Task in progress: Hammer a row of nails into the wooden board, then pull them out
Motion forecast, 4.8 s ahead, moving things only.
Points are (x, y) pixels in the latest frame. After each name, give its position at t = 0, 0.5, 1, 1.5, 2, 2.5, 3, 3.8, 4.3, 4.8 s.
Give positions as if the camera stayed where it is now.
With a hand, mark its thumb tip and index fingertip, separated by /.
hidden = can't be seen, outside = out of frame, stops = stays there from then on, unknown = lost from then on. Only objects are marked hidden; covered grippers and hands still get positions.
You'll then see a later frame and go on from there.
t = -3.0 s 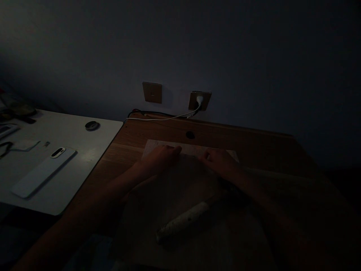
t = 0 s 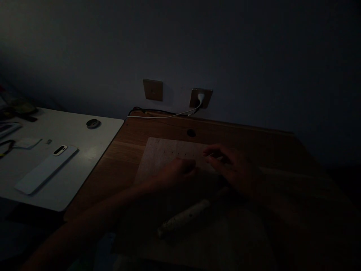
wooden board: (192, 198) (192, 198) (192, 198) (174, 192) (140, 182) (130, 181) (182, 197) (202, 207) stops
black-headed mallet with pale handle: (213, 199) (213, 199) (213, 199) (213, 199) (213, 199) (213, 199) (213, 199) (224, 211) (251, 225) (264, 217)
left hand: (198, 170)/(191, 176) (197, 188)/(202, 186) (137, 184)/(140, 172) (116, 186)/(119, 175) (80, 168)/(84, 166) (79, 170)/(79, 166) (125, 199)/(129, 187) (159, 198)/(164, 194) (181, 192)/(182, 189) (190, 180)/(191, 181)
right hand: (207, 157)/(202, 155) (242, 180)/(237, 175) (260, 209)/(258, 205) (236, 205)/(236, 202) (189, 194)/(190, 195) (176, 198)/(177, 190) (241, 196)/(242, 196) (227, 216)/(223, 204) (244, 224)/(235, 218) (251, 214)/(254, 206)

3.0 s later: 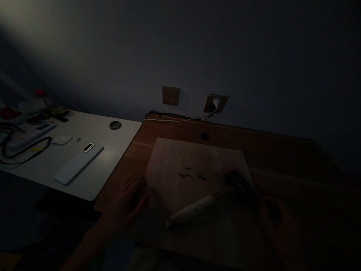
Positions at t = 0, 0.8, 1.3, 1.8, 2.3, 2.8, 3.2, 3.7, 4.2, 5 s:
wooden board: (199, 196) (217, 207) stops
black-headed mallet with pale handle: (217, 196) (238, 212) (267, 227) (281, 222) (278, 222) (279, 223) (276, 223) (275, 222) (277, 223) (284, 214)
left hand: (148, 193)/(149, 183) (178, 195)/(182, 192) (199, 191)/(199, 188) (206, 180)/(207, 181) (224, 171)/(225, 172) (244, 170)/(250, 170) (244, 172)/(252, 173) (246, 170)/(250, 171) (245, 171)/(251, 172) (247, 172)/(253, 165)
right hand: (258, 199)/(259, 200) (245, 218)/(239, 207) (264, 226)/(253, 220) (270, 218)/(272, 211) (268, 216)/(270, 205) (271, 217)/(265, 209) (270, 217)/(266, 208) (271, 214)/(268, 208) (270, 214)/(269, 206) (275, 198)/(271, 194)

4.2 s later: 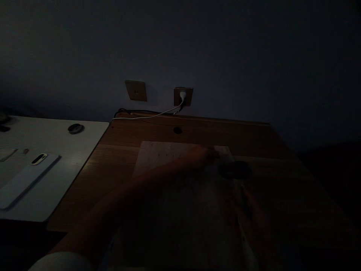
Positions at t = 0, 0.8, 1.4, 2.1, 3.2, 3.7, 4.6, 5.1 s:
black-headed mallet with pale handle: (240, 202) (243, 193) (236, 184) (234, 183) (239, 186) (238, 186) (240, 200) (239, 202)
left hand: (213, 160)/(218, 160) (214, 160)/(219, 153) (214, 159)/(219, 150) (213, 160)/(219, 150) (214, 160)/(218, 151) (213, 159)/(218, 151) (192, 178)/(197, 173) (197, 175)/(198, 176)
right hand: (231, 196)/(233, 188) (233, 181)/(234, 177) (226, 174)/(230, 165) (225, 175)/(228, 167) (226, 173)/(225, 169) (226, 174)/(225, 169) (233, 195)/(232, 186) (230, 195)/(229, 188)

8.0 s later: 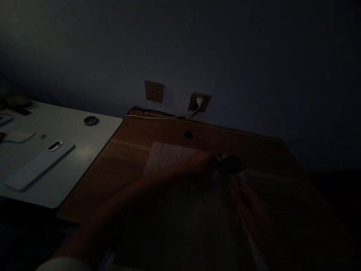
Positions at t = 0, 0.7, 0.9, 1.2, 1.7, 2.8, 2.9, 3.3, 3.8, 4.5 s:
black-headed mallet with pale handle: (239, 197) (238, 212) (238, 214) (238, 214) (238, 216) (238, 214) (237, 211) (232, 195) (229, 193) (236, 207)
left hand: (213, 166)/(220, 159) (196, 179)/(198, 180) (198, 177)/(203, 179) (205, 164)/(210, 165) (207, 165)/(213, 166) (207, 165)/(212, 160) (206, 164)/(212, 159) (205, 163)/(212, 159) (205, 165)/(212, 156) (197, 166)/(206, 163)
right hand: (233, 186)/(231, 178) (235, 211)/(231, 199) (233, 213)/(231, 200) (234, 212)/(232, 199) (233, 213)/(231, 201) (232, 207)/(230, 197) (231, 204)/(228, 194) (223, 184)/(222, 175) (220, 181)/(221, 172) (229, 199)/(227, 191)

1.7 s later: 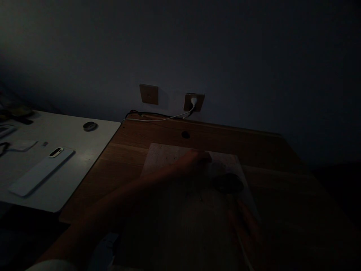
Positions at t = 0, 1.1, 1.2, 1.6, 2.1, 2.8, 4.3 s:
black-headed mallet with pale handle: (236, 213) (237, 211) (235, 209) (229, 192) (226, 190) (234, 204) (235, 215)
left hand: (204, 164)/(210, 164) (204, 164)/(209, 159) (203, 163)/(209, 158) (202, 162)/(209, 157) (202, 164)/(209, 155) (193, 166)/(202, 162) (193, 160)/(199, 161)
right hand: (231, 210)/(230, 199) (230, 205)/(229, 195) (228, 201)/(227, 192) (219, 182)/(219, 174) (217, 179)/(218, 171) (226, 196)/(225, 189) (229, 213)/(230, 203)

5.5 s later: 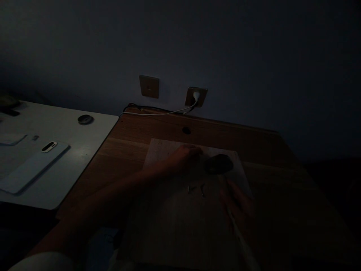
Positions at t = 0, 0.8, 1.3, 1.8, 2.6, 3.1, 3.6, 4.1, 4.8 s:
black-headed mallet with pale handle: (229, 196) (220, 184) (219, 185) (219, 185) (228, 197) (233, 205) (232, 205) (231, 205) (213, 181)
left hand: (196, 157)/(202, 156) (195, 158)/(203, 151) (195, 159)/(203, 150) (195, 159)/(203, 150) (203, 186)/(203, 193) (201, 191)/(199, 193) (186, 155)/(193, 155) (189, 156)/(192, 156) (188, 156)/(194, 146)
right hand: (220, 188)/(218, 180) (210, 172)/(208, 166) stops

